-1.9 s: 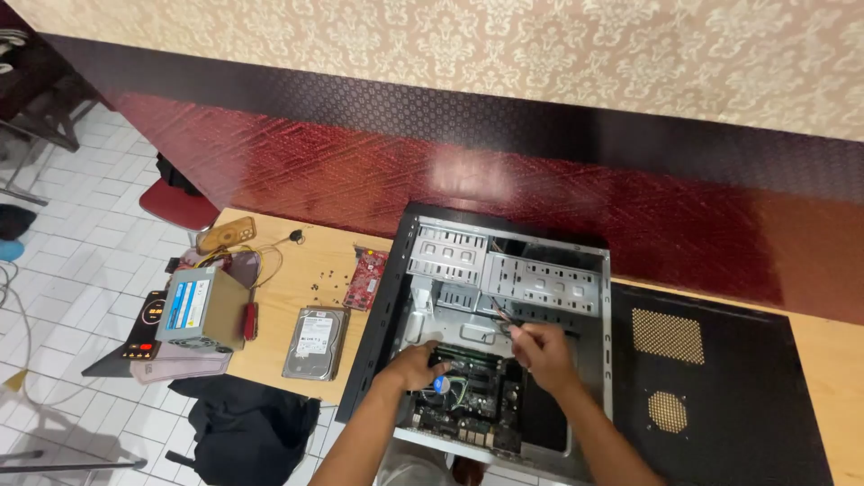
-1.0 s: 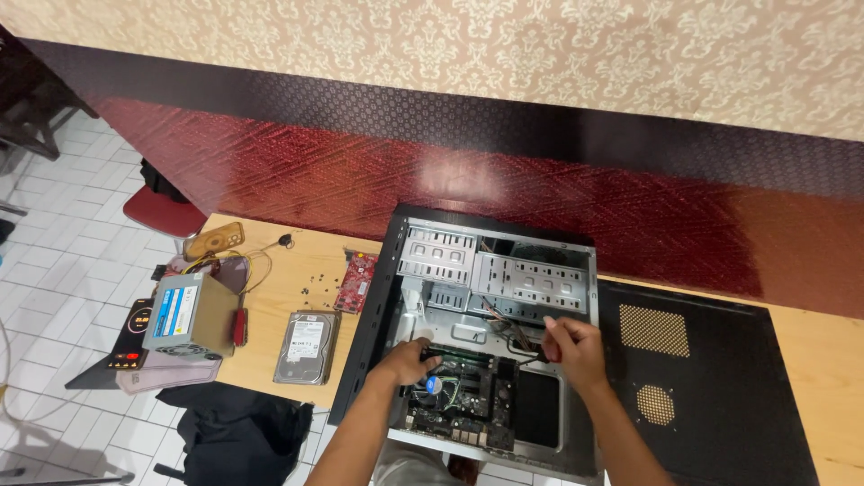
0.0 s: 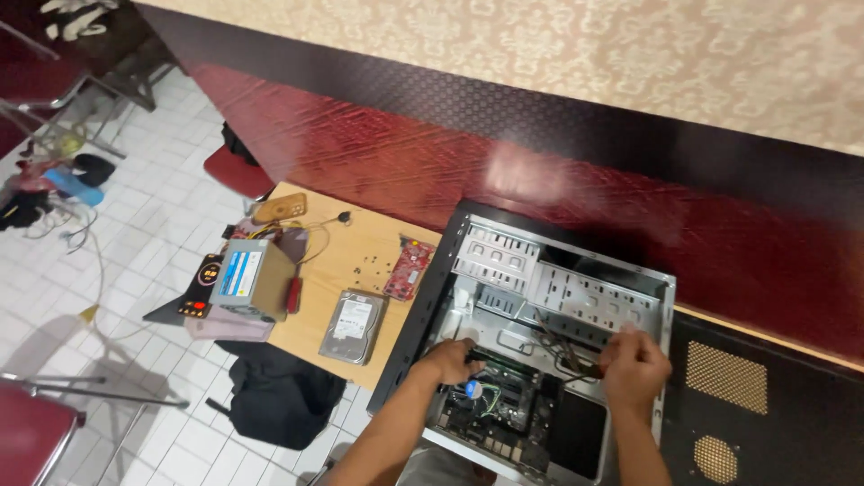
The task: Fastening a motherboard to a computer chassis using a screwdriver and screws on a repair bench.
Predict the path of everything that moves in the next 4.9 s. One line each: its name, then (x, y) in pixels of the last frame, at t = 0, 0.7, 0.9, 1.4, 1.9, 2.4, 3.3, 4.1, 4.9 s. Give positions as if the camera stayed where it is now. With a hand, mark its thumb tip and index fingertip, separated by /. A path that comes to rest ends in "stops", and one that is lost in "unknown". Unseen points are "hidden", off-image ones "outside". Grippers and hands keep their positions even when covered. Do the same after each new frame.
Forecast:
long screwdriver with red and black handle: (598, 363) (582, 352) (598, 353) (601, 367) (595, 366) (599, 377) (614, 386) (583, 370) (616, 402)
left hand: (485, 362)/(473, 341) (486, 364)/(473, 338) (486, 363)/(474, 337) (488, 364)/(475, 337) (489, 364)/(478, 339) (377, 264)/(373, 268) (377, 278)/(373, 276) (501, 314)/(498, 332) (506, 322)/(505, 321)
right hand: (628, 327)/(610, 346) (591, 328)/(579, 318) (619, 334)/(606, 322) (636, 340)/(641, 339) (617, 346)/(619, 348) (635, 355)/(632, 362) (664, 384)/(668, 385) (591, 385)/(596, 373) (671, 420)/(670, 424)

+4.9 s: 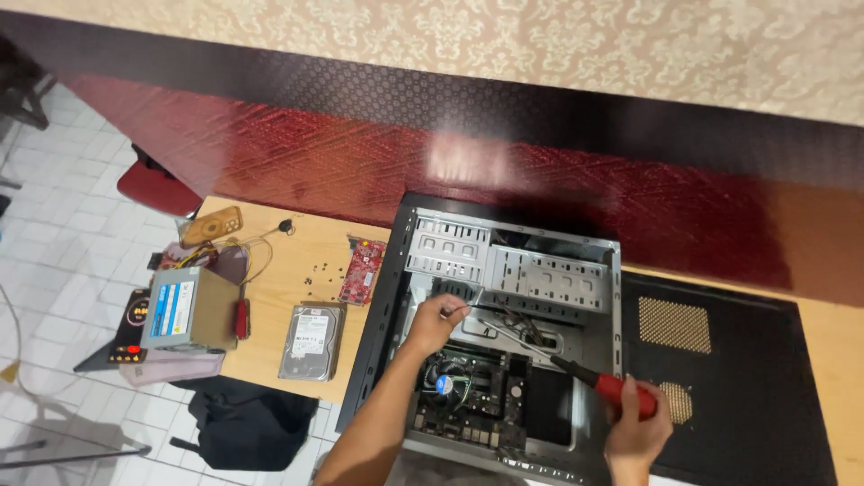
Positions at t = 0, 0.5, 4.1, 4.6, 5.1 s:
small metal screw: (466, 312) (470, 320) (539, 405) (535, 410) (497, 335)
left hand: (467, 310)/(467, 309) (467, 306)/(474, 319) (553, 418)/(546, 388) (551, 424)/(548, 398) (483, 279)/(485, 290)

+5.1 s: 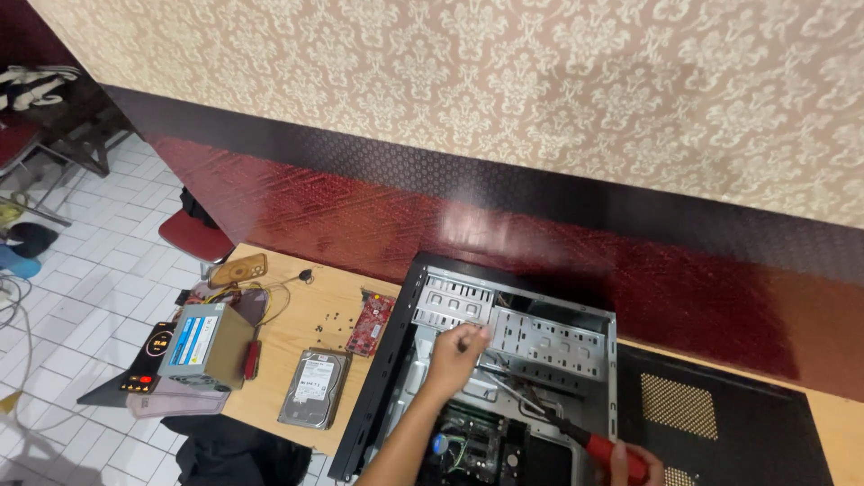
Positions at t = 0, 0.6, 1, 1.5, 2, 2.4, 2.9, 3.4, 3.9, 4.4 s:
small metal screw: (498, 385) (486, 364) (485, 365) (482, 363) (482, 364) (483, 363) (484, 370) stops
left hand: (488, 335)/(489, 347) (482, 354)/(480, 375) (484, 355)/(480, 377) (480, 354)/(478, 376) (481, 356)/(480, 377) (480, 354)/(479, 376) (485, 360)/(487, 377) (486, 362)/(488, 380) (485, 360)/(481, 382) (488, 364)/(492, 378)

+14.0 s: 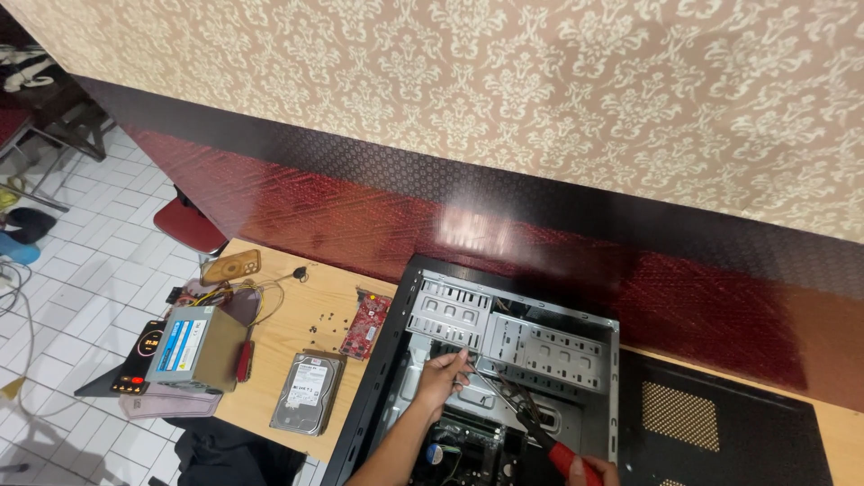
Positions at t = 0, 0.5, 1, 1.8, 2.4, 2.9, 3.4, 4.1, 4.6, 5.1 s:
long screwdriver with red and black handle: hidden hidden (538, 434) (541, 434) (555, 442) (554, 446) (532, 438) (500, 429) (498, 427) (472, 412)
small metal screw: (470, 367) (471, 368) (468, 367) (468, 366) (478, 358) (472, 373) (454, 382) hidden hidden hidden
left hand: (467, 352)/(473, 362) (469, 353)/(473, 361) (465, 350)/(472, 361) (464, 355)/(471, 359) (432, 364)/(435, 375) (424, 393)/(429, 387) (429, 372)/(433, 385) stops

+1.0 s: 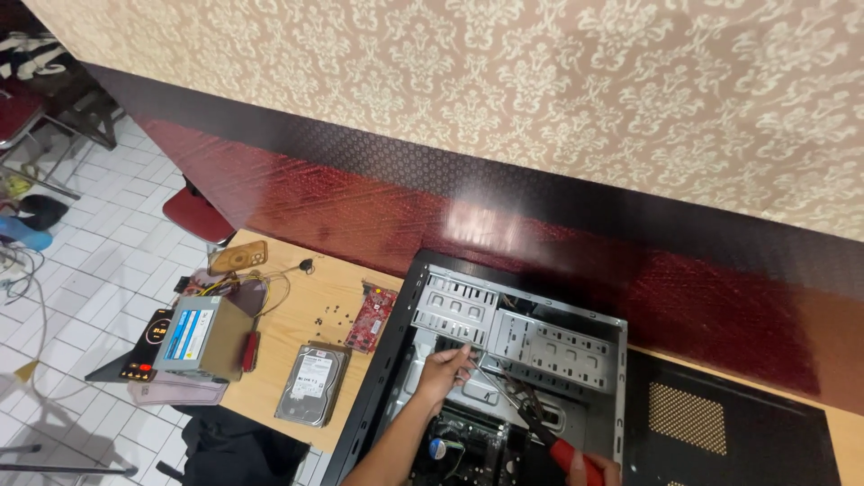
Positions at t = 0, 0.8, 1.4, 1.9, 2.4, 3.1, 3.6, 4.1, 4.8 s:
long screwdriver with red and black handle: (541, 432) (545, 433) (558, 441) (557, 445) (535, 436) (503, 426) (501, 424) (475, 409) hidden
small metal screw: (473, 363) (473, 362) (483, 355) (477, 369) (458, 379) hidden hidden hidden hidden
left hand: (469, 346)/(476, 357) (469, 352)/(475, 356) (436, 360)/(439, 370) (427, 388)/(433, 382) (433, 367)/(437, 380) (433, 364)/(436, 377) (436, 367)/(435, 375) (435, 366)/(437, 377) (429, 399)/(434, 389)
right hand: (580, 452)/(585, 455) (568, 460)/(583, 452) (584, 460)/(598, 459) (587, 467)/(597, 465) (559, 454)/(575, 449) (518, 431)/(528, 427) (511, 429)/(525, 425) (480, 426)/(485, 412) (416, 409)/(407, 378)

